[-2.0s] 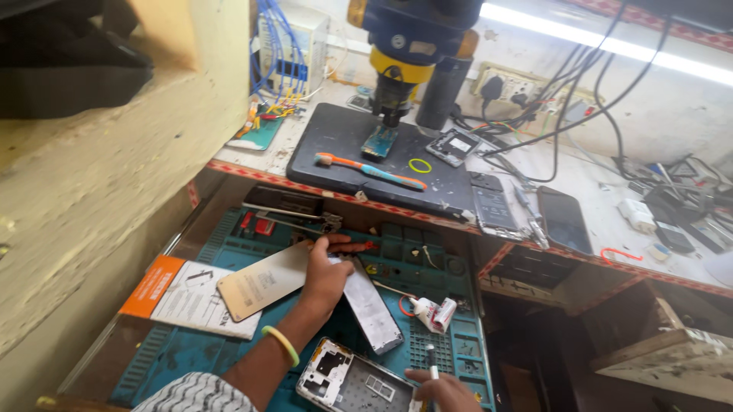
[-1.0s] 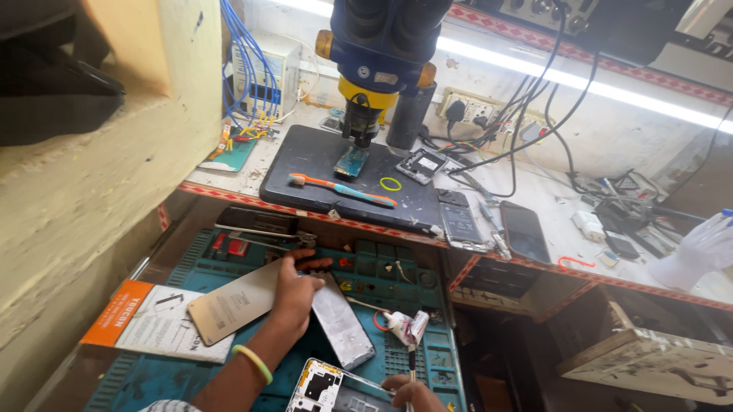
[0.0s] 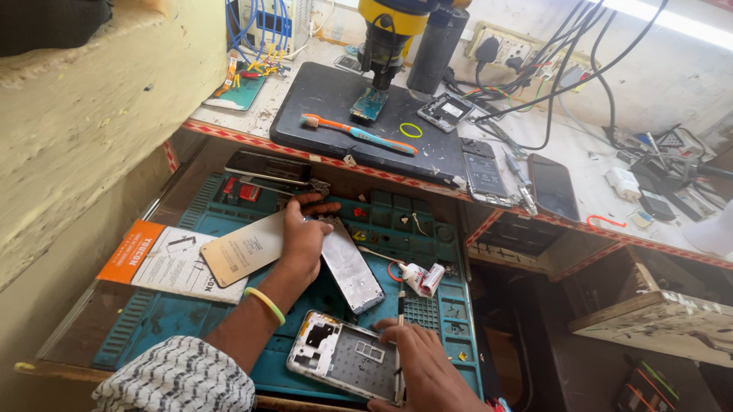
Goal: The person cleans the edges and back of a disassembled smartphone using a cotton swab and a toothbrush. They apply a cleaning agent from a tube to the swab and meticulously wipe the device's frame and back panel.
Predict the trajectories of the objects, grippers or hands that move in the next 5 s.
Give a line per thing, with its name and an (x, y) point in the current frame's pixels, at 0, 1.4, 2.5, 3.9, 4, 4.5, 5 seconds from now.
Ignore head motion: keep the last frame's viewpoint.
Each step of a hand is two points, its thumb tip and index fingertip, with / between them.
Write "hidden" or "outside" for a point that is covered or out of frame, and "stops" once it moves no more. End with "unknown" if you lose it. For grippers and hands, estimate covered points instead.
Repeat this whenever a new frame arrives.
white phone housing frame: (346, 358) (525, 258) (588, 193) stops
silver-backed phone body: (349, 267) (342, 263) (345, 279) (346, 294) stops
silver precision knife: (400, 332) (583, 269) hidden (442, 368) (443, 370) (436, 377) (444, 378)
left hand: (329, 226)/(321, 197) (324, 224)/(316, 197) (323, 231)/(324, 201) (325, 235)/(332, 223) (325, 236)/(331, 226) (323, 238)/(329, 236) (321, 238)/(329, 239)
right hand: (367, 404)/(381, 339) (539, 301)/(567, 255) unknown

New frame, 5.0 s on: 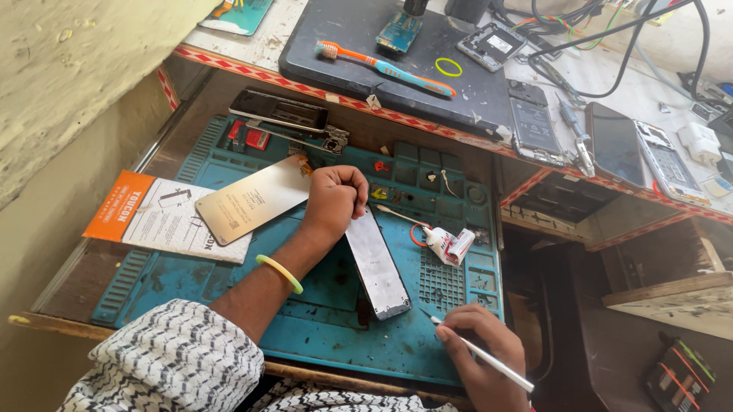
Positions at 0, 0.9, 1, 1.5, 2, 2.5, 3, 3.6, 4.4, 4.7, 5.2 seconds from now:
silver precision knife: (481, 353) (463, 360) (468, 362) (457, 362) (453, 361) (459, 359) (457, 358) (452, 363) (446, 351) (450, 363) (442, 344)
right hand: (442, 329)/(446, 324) (432, 334)/(435, 321) (434, 332)/(437, 323) (425, 334)/(434, 331) (423, 331)/(431, 330) (427, 330)/(434, 330) (427, 331)/(431, 326) (419, 332)/(428, 329) (418, 329)/(425, 323) (416, 330)/(425, 326) (414, 324)/(420, 319)

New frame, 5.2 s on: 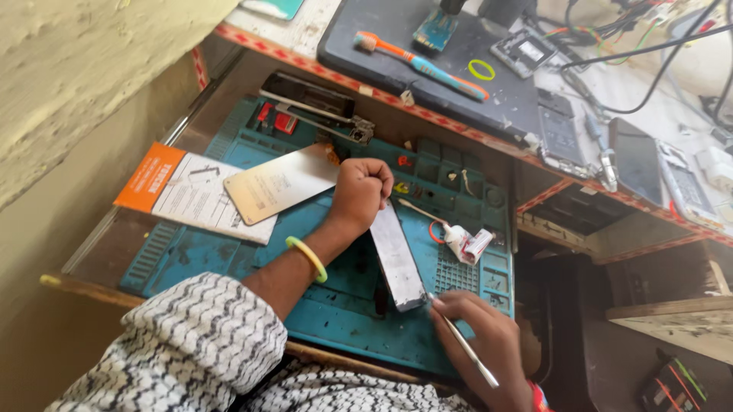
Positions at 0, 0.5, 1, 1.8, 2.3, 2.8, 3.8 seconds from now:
silver precision knife: (462, 339) (454, 317) (445, 302) (486, 343) (484, 346) (474, 341) (490, 338)
right hand: (434, 316)/(441, 312) (428, 302)/(434, 297) (422, 289)/(427, 285) (451, 321)/(451, 314) (444, 318)/(446, 316) (439, 316)/(447, 312) (446, 315)/(446, 304)

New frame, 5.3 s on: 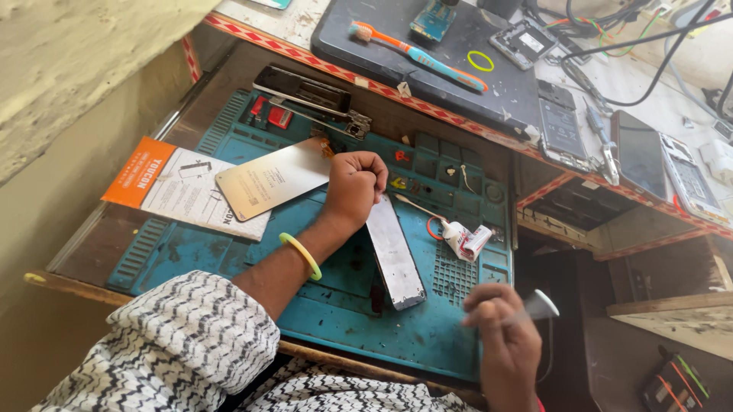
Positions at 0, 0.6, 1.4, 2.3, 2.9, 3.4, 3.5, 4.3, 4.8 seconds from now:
silver precision knife: (513, 317) (449, 276) (516, 304) (481, 330) (480, 331) (480, 332) (480, 332) (477, 336) (474, 341)
left hand: (371, 183)/(381, 187) (367, 172)/(367, 176) (361, 175)/(365, 172) (365, 177)/(370, 176) stops
right hand: (472, 301)/(464, 309) (431, 292)/(432, 295) (533, 286)/(483, 295) (459, 313)/(452, 308) (456, 316)/(450, 308) (456, 315)/(450, 308) (456, 316)/(451, 308) (448, 313)/(445, 307) (447, 319)/(445, 305)

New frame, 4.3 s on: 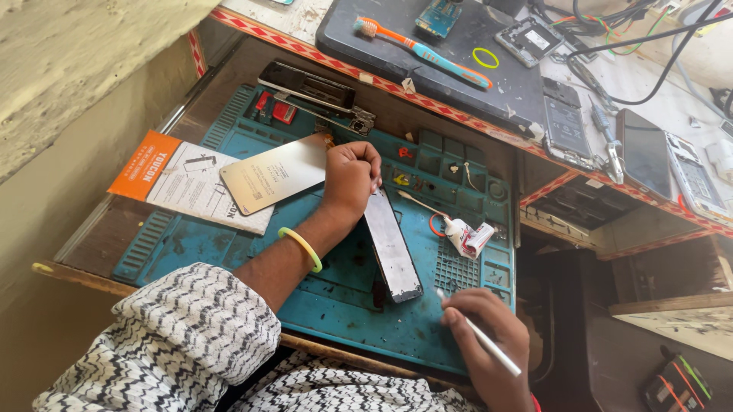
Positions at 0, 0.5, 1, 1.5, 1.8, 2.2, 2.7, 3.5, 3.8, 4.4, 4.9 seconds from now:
silver precision knife: (479, 333) (475, 338) (474, 339) (465, 331) (466, 342) (456, 341) (458, 333) (442, 306) (437, 295) (434, 292) (431, 286)
right hand: (450, 310)/(447, 303) (448, 316)/(447, 301) (449, 319)/(446, 302) (438, 310)/(442, 299) (438, 318)/(442, 308) (432, 314)/(433, 303) (429, 307)/(432, 299) (418, 286)/(419, 278) (413, 277)/(416, 270) (412, 277)/(413, 268) (410, 269)/(410, 263)

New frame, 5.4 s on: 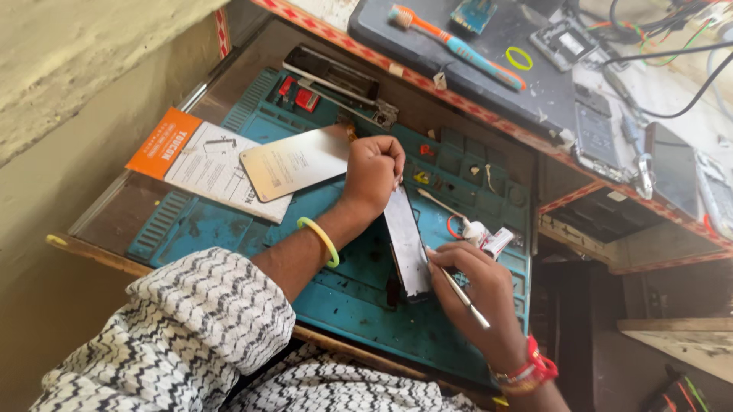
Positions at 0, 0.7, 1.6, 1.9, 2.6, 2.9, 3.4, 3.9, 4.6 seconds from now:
silver precision knife: (458, 288) (465, 321) (498, 319) (495, 322) (488, 313) (485, 298) (493, 302) (503, 305) (491, 304)
right hand: (434, 271)/(435, 261) (436, 291)/(438, 284) (464, 293)/(459, 282) (462, 295)/(459, 290) (454, 288)/(452, 282) (455, 281)/(451, 274) (462, 281)/(456, 276) (469, 280)/(461, 282) (461, 281)/(458, 278)

